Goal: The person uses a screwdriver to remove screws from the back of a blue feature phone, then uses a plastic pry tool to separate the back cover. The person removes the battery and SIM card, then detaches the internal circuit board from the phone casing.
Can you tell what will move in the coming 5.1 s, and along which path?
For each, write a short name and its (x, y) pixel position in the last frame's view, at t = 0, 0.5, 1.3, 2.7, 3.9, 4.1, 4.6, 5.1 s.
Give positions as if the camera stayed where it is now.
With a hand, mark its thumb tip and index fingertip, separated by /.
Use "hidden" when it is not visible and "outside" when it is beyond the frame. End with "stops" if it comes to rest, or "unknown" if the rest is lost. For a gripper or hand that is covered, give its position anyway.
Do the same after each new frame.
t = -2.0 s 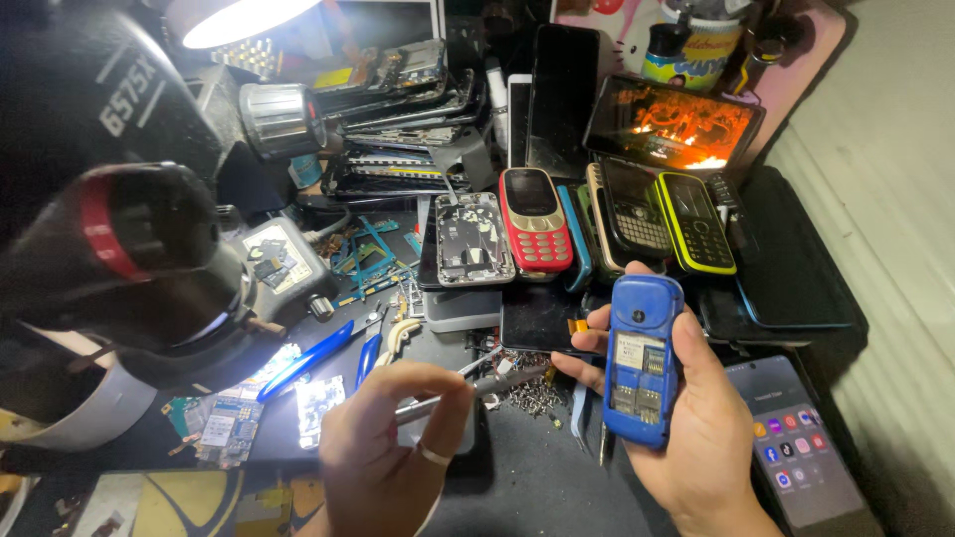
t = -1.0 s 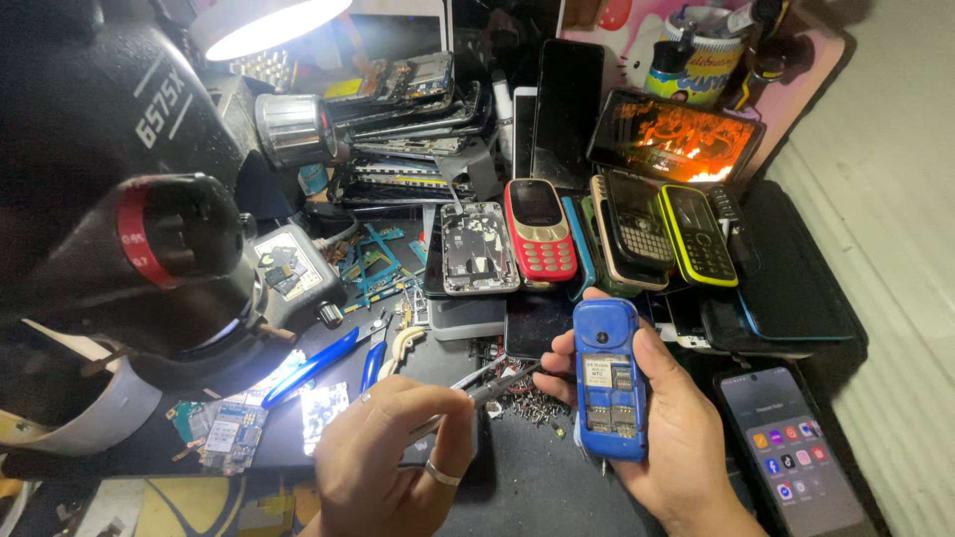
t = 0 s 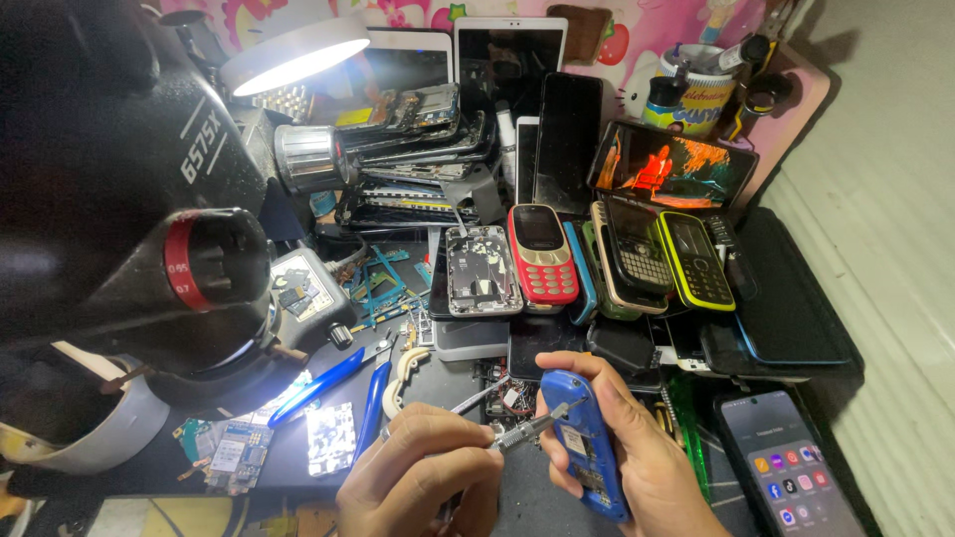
blue feature phone: (585, 445) (584, 451) (588, 449) (570, 472) (578, 471) (577, 465) (572, 461) (583, 455)
silver precision screwdriver: (500, 445) (503, 453) (510, 442) (493, 454) (493, 438) (506, 433) (474, 431) (483, 423)
left hand: (504, 456)/(487, 456) (510, 469)/(501, 466) (489, 468)/(496, 453) (509, 464)/(491, 456) (503, 449)/(491, 424) (502, 454)/(491, 433) (477, 446)/(465, 406) (492, 435)/(487, 401)
right hand: (613, 373)/(546, 363) (606, 378)/(541, 370) (597, 380)/(541, 368) (587, 408)/(534, 391) (593, 402)/(545, 379) (599, 393)/(546, 373) (589, 392)/(537, 374) (610, 379)/(552, 367)

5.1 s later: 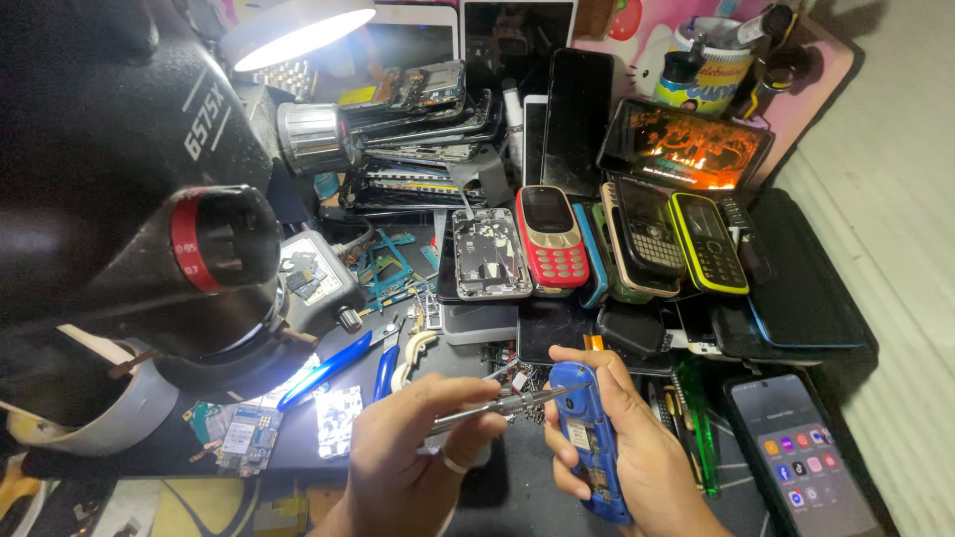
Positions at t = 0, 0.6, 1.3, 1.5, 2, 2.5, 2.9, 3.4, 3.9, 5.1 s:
blue feature phone: (588, 440) (588, 436) (587, 436) (585, 436) (609, 427) (608, 430) (602, 429) (589, 430) (602, 439) (596, 442)
silver precision screwdriver: (489, 409) (495, 407) (486, 407) (495, 408) (487, 415) (493, 416) (495, 418) (491, 421) (490, 439) (521, 428)
left hand: (498, 421)/(493, 387) (491, 419)/(483, 392) (473, 416)/(470, 390) (484, 418)/(481, 396) (491, 431)/(474, 418) (491, 436)/(485, 435) (489, 436)/(487, 438) (489, 440)/(483, 446) (505, 453)/(478, 466) (493, 472)/(514, 452)
right hand: (616, 364)/(556, 352) (615, 366)/(555, 349) (612, 364)/(555, 350) (610, 366)/(554, 350) (649, 342)/(569, 340) (649, 343)/(566, 348) (645, 353)/(563, 351) (636, 363)/(561, 359) (641, 364)/(562, 372) (650, 398)/(573, 368)

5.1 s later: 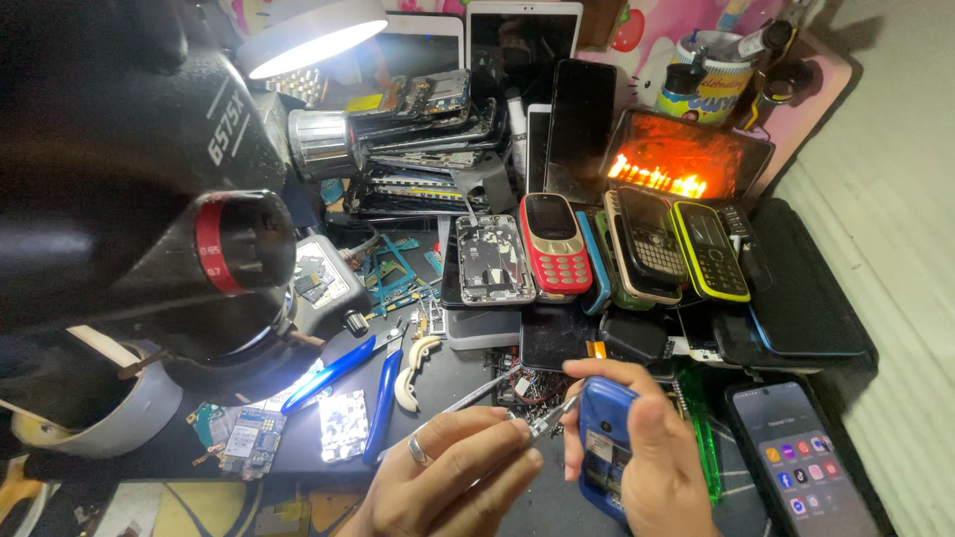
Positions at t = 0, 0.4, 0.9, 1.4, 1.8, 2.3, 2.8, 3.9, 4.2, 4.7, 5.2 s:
silver precision screwdriver: (531, 431) (521, 434) (520, 420) (509, 421) (507, 422) (526, 412) (538, 406) (516, 409) (524, 421) (527, 439) (535, 441)
left hand: (503, 475)/(525, 455) (519, 464)/(513, 447) (531, 447)/(517, 412) (521, 430)/(507, 400) (513, 433)/(498, 387) (524, 420)/(515, 392) (530, 416)/(526, 397) (503, 419)/(493, 400) (522, 440)/(508, 426) (539, 444)/(524, 446) (533, 458)/(530, 454)
right hand: (659, 403)/(581, 372) (624, 401)/(563, 390) (637, 392)/(574, 373) (633, 394)/(568, 379) (636, 396)/(570, 383) (638, 386)/(571, 376) (640, 384)/(572, 378) (646, 378)/(573, 375) (648, 379)/(571, 375) stops

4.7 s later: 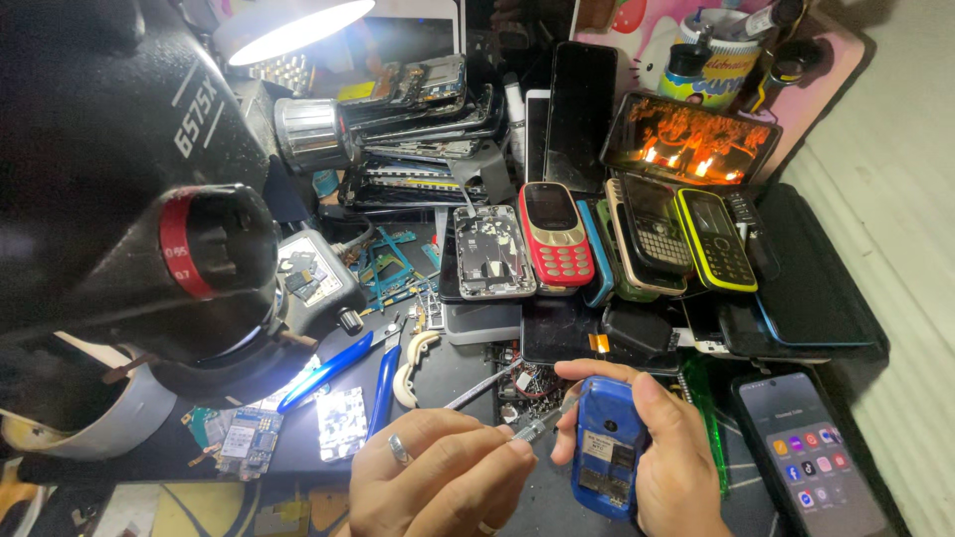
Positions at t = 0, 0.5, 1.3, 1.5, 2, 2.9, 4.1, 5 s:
blue feature phone: (606, 446) (606, 444) (637, 433) (631, 435) (635, 419) (650, 376) (653, 347) (627, 466)
silver precision screwdriver: (519, 439) (526, 440) (540, 468) (544, 460) (539, 407) (441, 483) outside outside
thin gray pry tool: (460, 401) (460, 401) (460, 401) (460, 401) (460, 401) (460, 401) (459, 396) (474, 423)
left hand: (533, 442)/(516, 446) (527, 457)/(523, 454) (522, 500)/(529, 483) (518, 510)/(530, 488) (515, 426)/(508, 409) (498, 476)/(466, 469) (427, 445)/(431, 428) (472, 441)/(464, 423)
right hand: (653, 372)/(571, 371) (652, 377)/(572, 372) (677, 340)/(607, 361) (676, 345)/(604, 364) (708, 331)/(612, 334) (727, 329)/(683, 327) (690, 348)/(700, 305) (616, 380)/(589, 378)

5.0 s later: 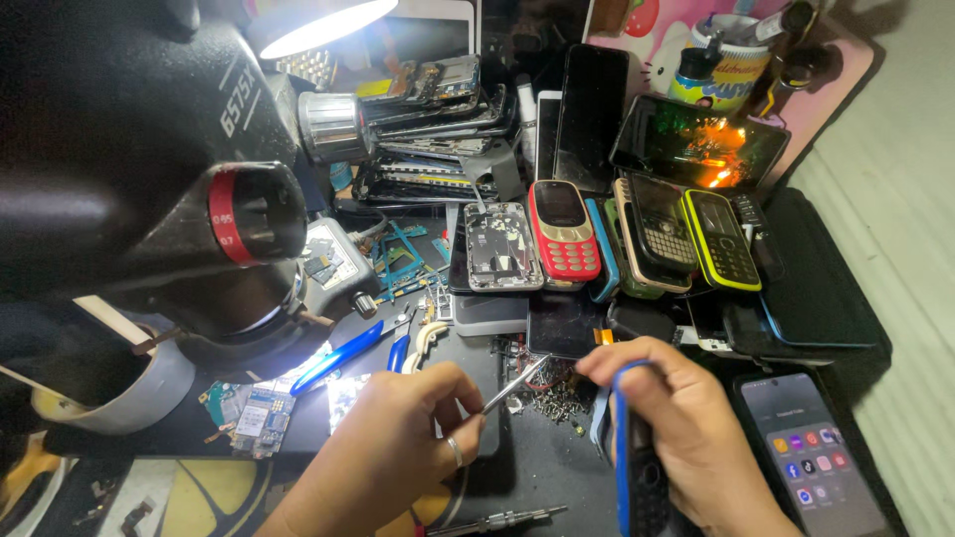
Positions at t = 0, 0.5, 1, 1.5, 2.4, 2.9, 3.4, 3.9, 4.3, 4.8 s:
blue feature phone: (636, 455) (607, 480) (629, 463) (643, 336) (642, 362) (646, 371) (651, 383) (658, 376) (652, 377) (612, 314)
thin gray pry tool: (492, 403) (507, 414) (495, 389) (464, 333) (476, 377) (471, 410) (508, 453) (511, 386) (506, 375) (490, 377)
left hand: (484, 426)/(476, 410) (494, 435)/(496, 425) (488, 402)/(500, 393) (526, 353)/(514, 323) (544, 379)/(527, 364) (565, 393)/(550, 385) (580, 403)/(567, 408) (569, 394)/(546, 385) (566, 397)/(545, 385) (557, 395)/(539, 408)
right hand: (627, 371)/(599, 370) (570, 393)/(544, 364) (614, 361)/(592, 368) (693, 296)/(670, 281) (751, 319)/(664, 312) (736, 321)/(670, 322) (743, 338)/(673, 336) (754, 324)/(676, 339) (757, 323)/(683, 325) (598, 343)/(653, 252)

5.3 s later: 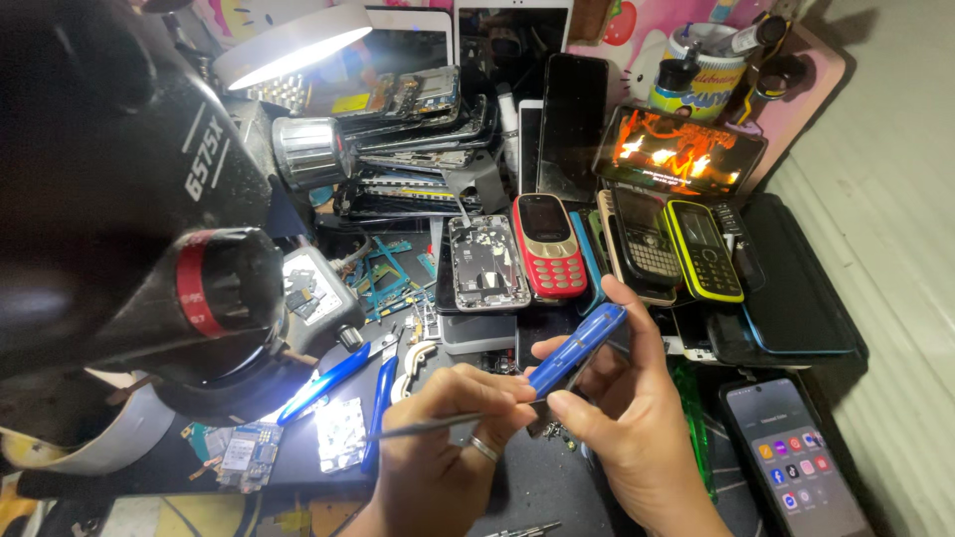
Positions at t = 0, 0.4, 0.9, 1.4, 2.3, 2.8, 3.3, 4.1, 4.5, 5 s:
blue feature phone: (577, 354) (569, 354) (568, 350) (555, 363) (551, 376) (542, 379) (583, 379) (578, 389) (546, 373) (581, 386)
thin gray pry tool: (455, 421) (468, 480) (463, 483) (458, 486) (464, 497) (485, 522) (518, 461) (445, 473) (417, 470) (486, 492)
left hand: (524, 414)/(506, 406) (522, 419)/(519, 417) (531, 428)/(531, 426) (527, 433)/(508, 428) (519, 425)/(525, 417) (529, 454)/(529, 429) (529, 503)/(523, 481) (529, 430)/(509, 423) (500, 417)/(491, 410) (534, 443)/(533, 428)
right hand: (554, 401)/(607, 284) (559, 401)/(602, 290) (559, 404)/(600, 293) (531, 424)/(575, 300) (517, 422)/(559, 323) (530, 427)/(550, 330) (610, 384)/(598, 316) (623, 379)/(561, 328) (604, 365)/(516, 392) (540, 415)/(575, 337)

